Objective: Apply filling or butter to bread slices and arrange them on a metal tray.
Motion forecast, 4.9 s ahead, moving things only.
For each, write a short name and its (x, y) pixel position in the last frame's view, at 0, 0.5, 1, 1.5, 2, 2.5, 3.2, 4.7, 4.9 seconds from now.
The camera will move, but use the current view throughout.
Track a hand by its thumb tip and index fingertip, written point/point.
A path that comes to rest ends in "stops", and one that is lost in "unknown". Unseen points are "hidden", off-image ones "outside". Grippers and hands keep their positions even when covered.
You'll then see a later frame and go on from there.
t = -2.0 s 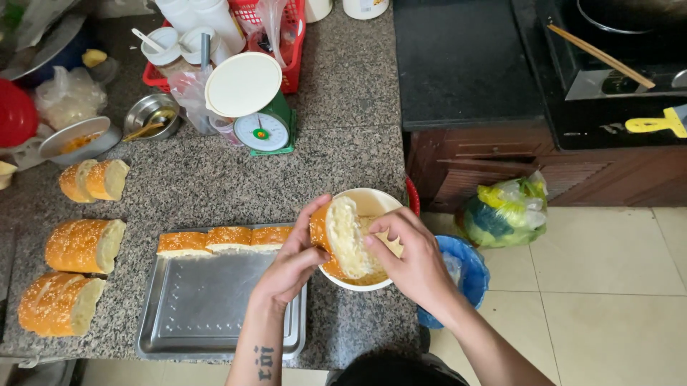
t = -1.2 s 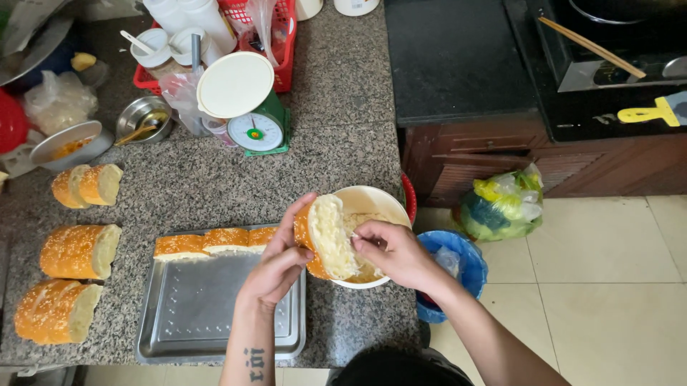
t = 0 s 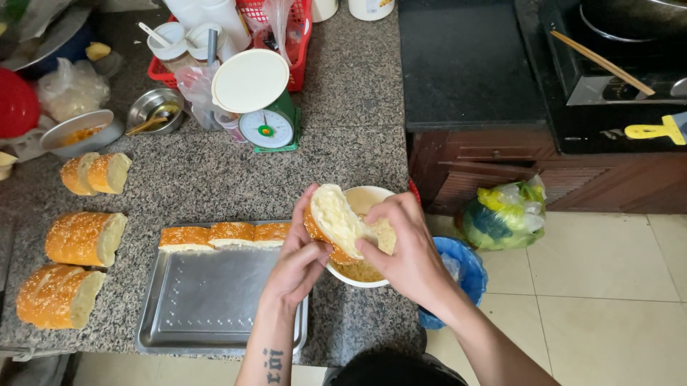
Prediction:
sesame bread slice: (335, 224) (341, 224) (378, 212) (394, 235) (369, 227) (378, 230) (385, 243) (334, 227) (338, 231)
left hand: (330, 252)/(315, 187) (336, 254)/(318, 188) (359, 248)/(343, 202) (397, 278)/(405, 182) (372, 254)/(376, 205) (380, 259)/(384, 217) (382, 267)/(386, 227) (318, 246)/(318, 186) (320, 250)/(322, 189)
right hand: (361, 243)/(367, 220) (367, 232)/(391, 194) (400, 229)/(401, 196) (417, 226)/(393, 199) (444, 191)/(436, 180) (446, 196)/(436, 191) (441, 196)/(431, 191) (393, 240)/(385, 234) (379, 233)/(367, 216)

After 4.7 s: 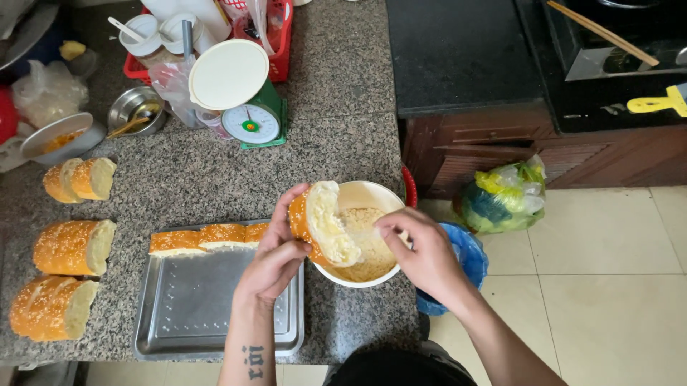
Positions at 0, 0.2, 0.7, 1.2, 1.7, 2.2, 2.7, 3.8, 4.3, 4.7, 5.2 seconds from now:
sesame bread slice: (322, 225) (326, 229) (319, 227) (313, 226) (307, 226) (303, 225) (310, 233) (315, 242) (317, 248) (241, 265) (150, 288)
left hand: (306, 247)/(303, 183) (308, 251)/(308, 186) (302, 251)/(302, 185) (295, 251)/(294, 184) (289, 249)/(288, 183) (284, 251)/(282, 184) (297, 258)/(296, 195) (295, 265)/(295, 198) (298, 272)/(294, 204) (231, 286)/(202, 245) (144, 300)/(115, 290)
right hand: (385, 234)/(376, 229) (370, 229)/(356, 212) (377, 235)/(371, 234) (358, 245)/(349, 240) (378, 232)/(365, 225) (349, 249)/(336, 245) (326, 244)/(324, 243) (326, 251)/(345, 185) (336, 234)/(346, 183) (310, 234)/(306, 216) (180, 294)/(197, 277)

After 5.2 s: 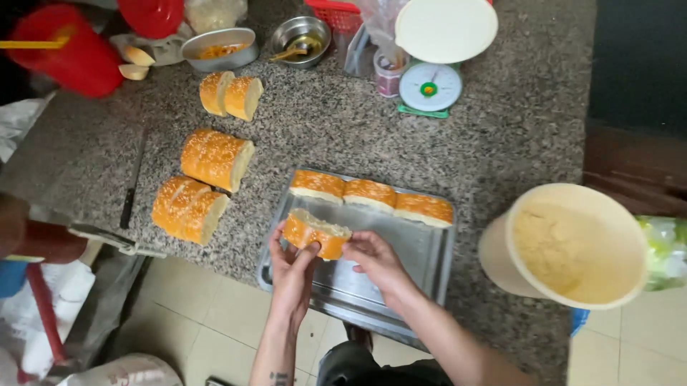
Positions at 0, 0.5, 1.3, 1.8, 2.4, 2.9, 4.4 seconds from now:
sesame bread slice: (316, 234) (316, 204) stops
sesame bread slice: (206, 217) (206, 217) (206, 217) (208, 205) (198, 210) (378, 226) (584, 259)
left hand: (319, 246)/(287, 224) (289, 215)/(283, 194) (252, 223)/(253, 201) (190, 215)/(200, 231) (190, 209)/(165, 224) (358, 235)/(343, 194) (592, 292)/(600, 243)
right hand: (340, 249)/(349, 237) (334, 204)/(342, 207) (338, 204)/(340, 210) (303, 173)/(298, 173) (333, 190)/(329, 190) (412, 270)/(417, 212) outside

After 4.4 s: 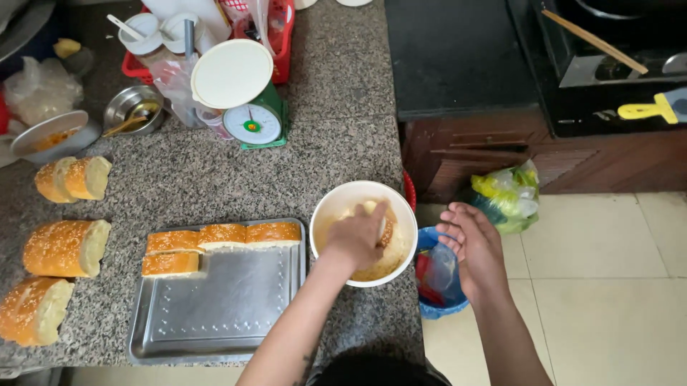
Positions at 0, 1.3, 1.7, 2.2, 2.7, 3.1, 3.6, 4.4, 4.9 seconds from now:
sesame bread slice: (380, 225) (340, 239) (339, 239) (344, 244) (333, 222) (329, 222) (325, 217) (399, 243) (381, 230)
left hand: (381, 252)/(381, 208) (323, 258)/(331, 192) (326, 261)/(332, 195) (329, 266)/(338, 199) (320, 249)/(312, 183) (322, 253)/(310, 179) (313, 246)/(297, 180) (402, 290)/(405, 185) (382, 259)/(387, 214)
right hand: (461, 211)/(455, 206) (373, 228)/(366, 219) (391, 220)/(387, 212) (353, 236)/(371, 218) (376, 244)/(375, 224) (366, 250)/(382, 206) (377, 233)/(379, 200) (423, 227)/(405, 205) (457, 196)/(447, 184)

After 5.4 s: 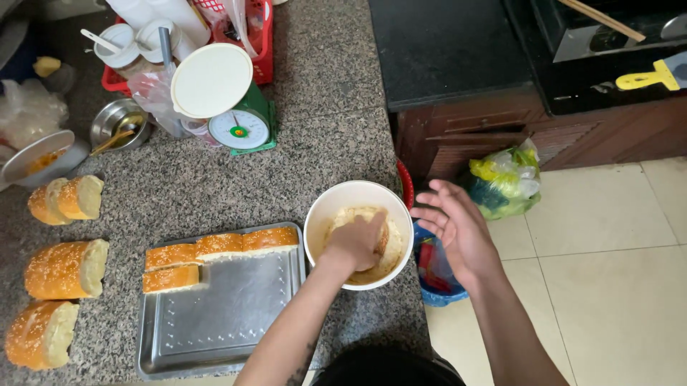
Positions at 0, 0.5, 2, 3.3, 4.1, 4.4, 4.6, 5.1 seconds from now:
sesame bread slice: (379, 236) (373, 220) (320, 244) (213, 271) stops
sesame bread slice: (87, 268) (87, 268) (87, 268) (87, 268) (87, 268) (73, 254) (67, 251) (64, 248)
left hand: (377, 256)/(378, 221) (372, 249)/(372, 204) (297, 274)/(297, 208) (176, 286)/(179, 278) (60, 307)/(61, 303) (24, 275)/(61, 285) (31, 259)/(46, 278) (34, 252)/outside
right hand: (445, 190)/(435, 181) (453, 190)/(444, 182) (339, 244)/(348, 219) (219, 268)/(235, 266) (233, 256)/(230, 257) (194, 226)/(189, 227) (218, 219)/(214, 221) (202, 215)/(202, 217)

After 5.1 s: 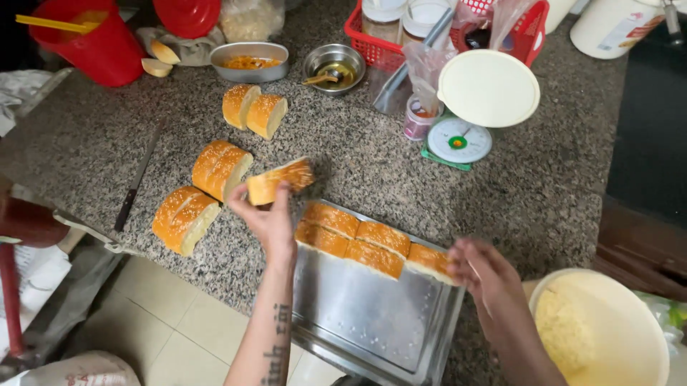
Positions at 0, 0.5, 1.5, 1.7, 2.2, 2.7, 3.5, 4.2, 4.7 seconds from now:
sesame bread slice: (279, 181) (472, 239) (591, 347) (572, 345) (584, 356) (595, 356) (574, 343) (578, 354) (589, 375)
left hand: (288, 185)/(249, 183) (493, 256)/(451, 212) outside/(666, 349) outside/(631, 349) outside/(638, 364) outside/(672, 360) outside/(640, 328) outside/(656, 343) outside/(668, 360)
right hand: (470, 250)/(455, 246) (530, 301)/(543, 243) outside outside outside outside outside outside outside

